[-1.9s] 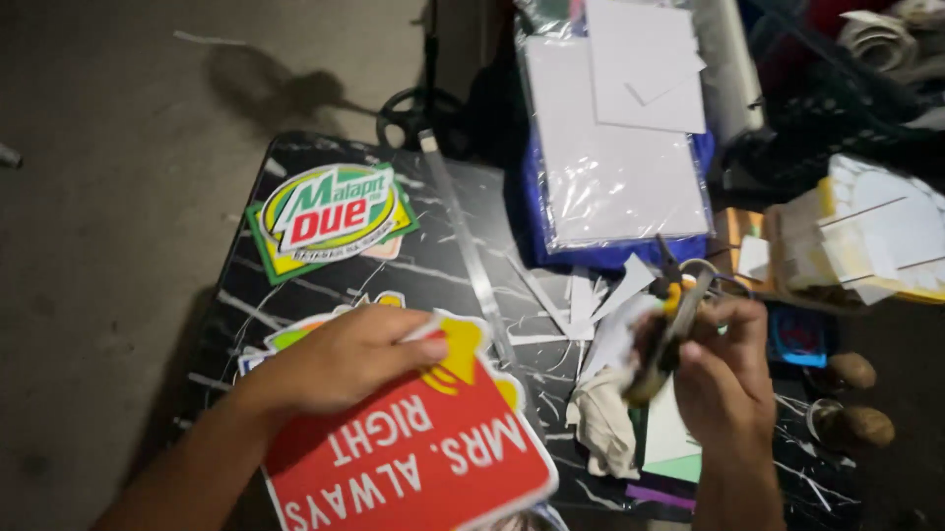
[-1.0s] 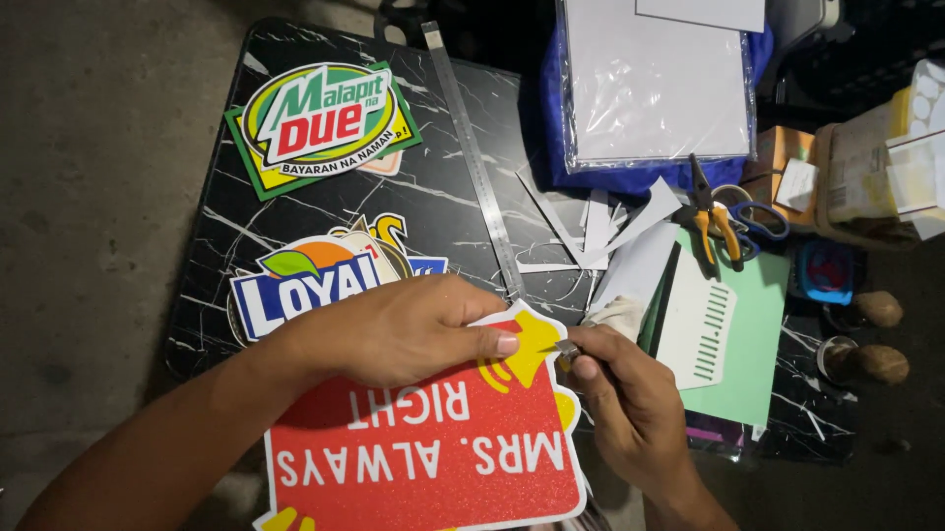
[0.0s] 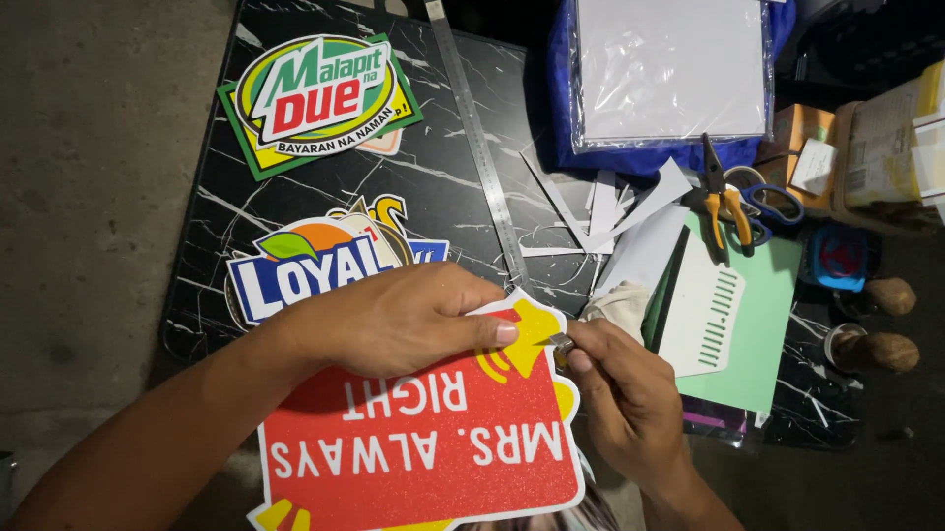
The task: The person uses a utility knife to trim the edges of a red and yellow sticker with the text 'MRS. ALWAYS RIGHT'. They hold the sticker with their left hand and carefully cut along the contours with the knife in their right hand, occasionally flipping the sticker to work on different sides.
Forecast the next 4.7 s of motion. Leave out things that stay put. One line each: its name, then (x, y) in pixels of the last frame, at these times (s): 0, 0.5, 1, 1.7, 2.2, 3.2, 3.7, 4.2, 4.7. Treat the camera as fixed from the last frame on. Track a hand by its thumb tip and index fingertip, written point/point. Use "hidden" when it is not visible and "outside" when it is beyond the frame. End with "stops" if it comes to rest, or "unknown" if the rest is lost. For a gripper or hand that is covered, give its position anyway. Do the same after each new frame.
red and yellow 'MRS. ALWAYS RIGHT' sticker: (415, 420) (416, 421) (418, 421) (422, 426) (434, 430) (451, 446) (453, 449) (454, 451) (446, 447)
yellow and black utility knife: (579, 351) (580, 353) (580, 358) (626, 363) (628, 326) (623, 438) (617, 444) (615, 445) (635, 432)
left hand: (513, 331)/(475, 358) (513, 331)/(480, 360) (512, 332)/(482, 359) (520, 339)/(487, 362) (517, 350)/(482, 373) (516, 395)/(480, 395) (518, 395)/(477, 400) (521, 391)/(486, 400) (500, 383)/(461, 396)
right hand: (576, 354)/(564, 330) (576, 355)/(562, 333) (577, 358)/(561, 344) (559, 366)/(570, 363) (585, 322)/(587, 341) (619, 436)/(592, 433) (601, 442)/(596, 453) (598, 440)/(599, 454) (614, 445)/(602, 465)

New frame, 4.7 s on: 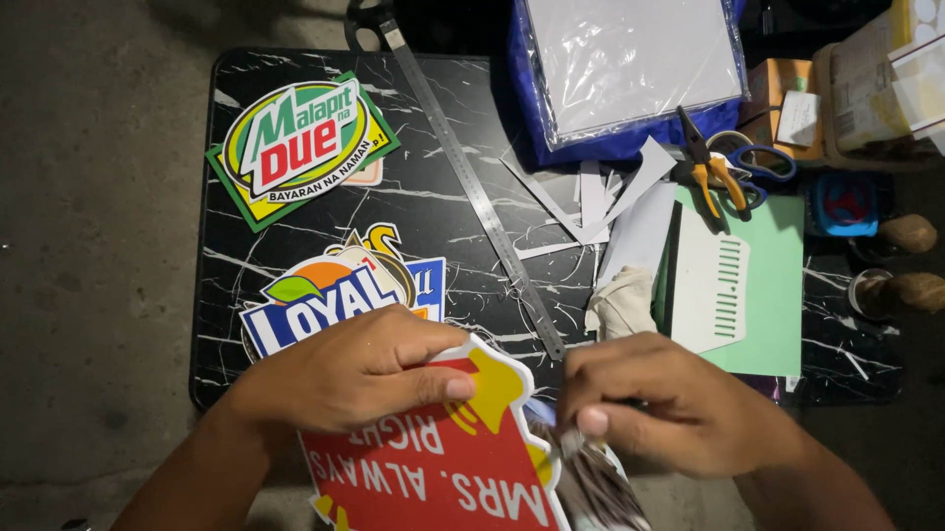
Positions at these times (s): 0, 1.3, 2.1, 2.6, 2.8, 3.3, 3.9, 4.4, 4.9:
yellow and black utility knife: (608, 413) (587, 422) (599, 385) (571, 408) (572, 409) (571, 409) (569, 410) stops
left hand: (466, 384)/(438, 401) (475, 379)/(452, 397) (463, 364)/(449, 395) (466, 364)/(455, 391) (465, 364)/(448, 394) (464, 363)/(450, 392) (461, 360)/(450, 386) (459, 354)/(443, 382) (456, 346)/(451, 379)
right hand: (585, 429)/(582, 449) (568, 424)/(582, 429) (584, 400)/(578, 399) (553, 415)/(541, 398) (555, 417)/(549, 402) (556, 417)/(544, 405) (556, 417)/(544, 406) (557, 415)/(544, 395) (554, 411)/(545, 391)

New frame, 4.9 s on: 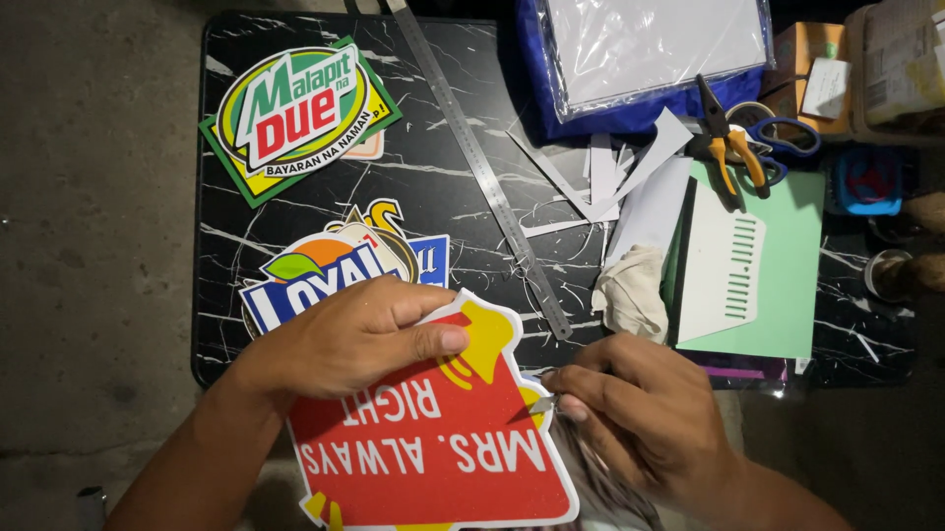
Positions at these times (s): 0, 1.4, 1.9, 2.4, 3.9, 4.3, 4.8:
yellow and black utility knife: (574, 403) (579, 399) (571, 414) (599, 377) (564, 396) (565, 397) (574, 402)
left hand: (462, 332)/(457, 364) (452, 333)/(457, 360) (451, 328)/(442, 359) (450, 321)/(447, 353) (433, 317)/(439, 348) (434, 317)/(432, 349) (431, 315)/(442, 345)
right hand: (565, 400)/(556, 379) (561, 401)/(548, 389) (550, 411)/(544, 393) (584, 386)/(566, 361) (542, 402)/(541, 397) (546, 405)/(545, 400) (551, 413)/(548, 409)

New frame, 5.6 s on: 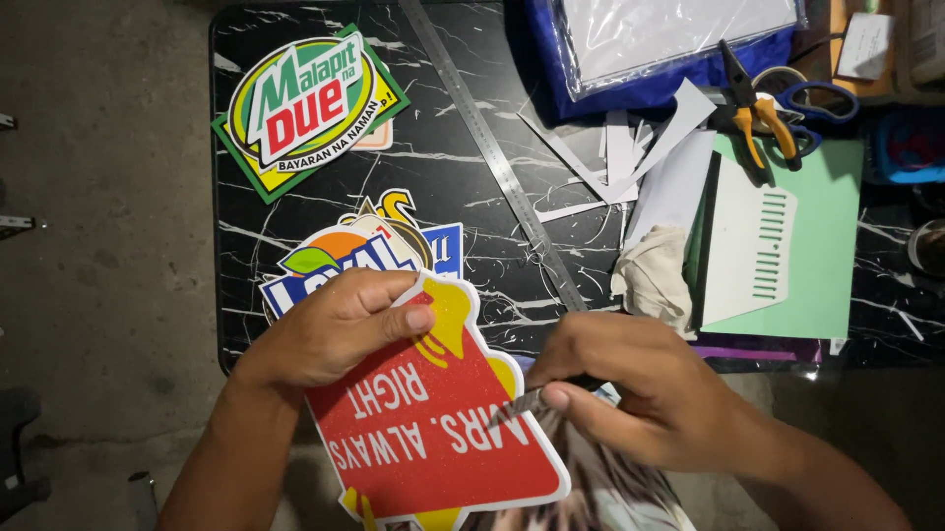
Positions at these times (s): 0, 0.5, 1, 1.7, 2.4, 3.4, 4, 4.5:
red and yellow 'MRS. ALWAYS RIGHT' sticker: (424, 410) (422, 406) (419, 405) (418, 404) (420, 403) (404, 330) (429, 319) (428, 320)
yellow and black utility knife: (573, 386) (576, 398) (584, 411) (590, 415) (596, 420) (603, 311) (584, 264) (570, 271)
left hand: (427, 306)/(434, 337) (424, 303)/(434, 331) (417, 304)/(435, 322) (405, 299)/(424, 324) (405, 299)/(435, 309) (348, 220)/(388, 222) (362, 205)/(400, 205) (360, 207)/(397, 209)
right hand: (554, 392)/(547, 393) (547, 408)/(552, 405) (560, 419)/(566, 418) (564, 424)/(559, 418) (571, 425)/(562, 419) (582, 328)/(561, 308) (555, 265)/(540, 265) (548, 279)/(522, 263)

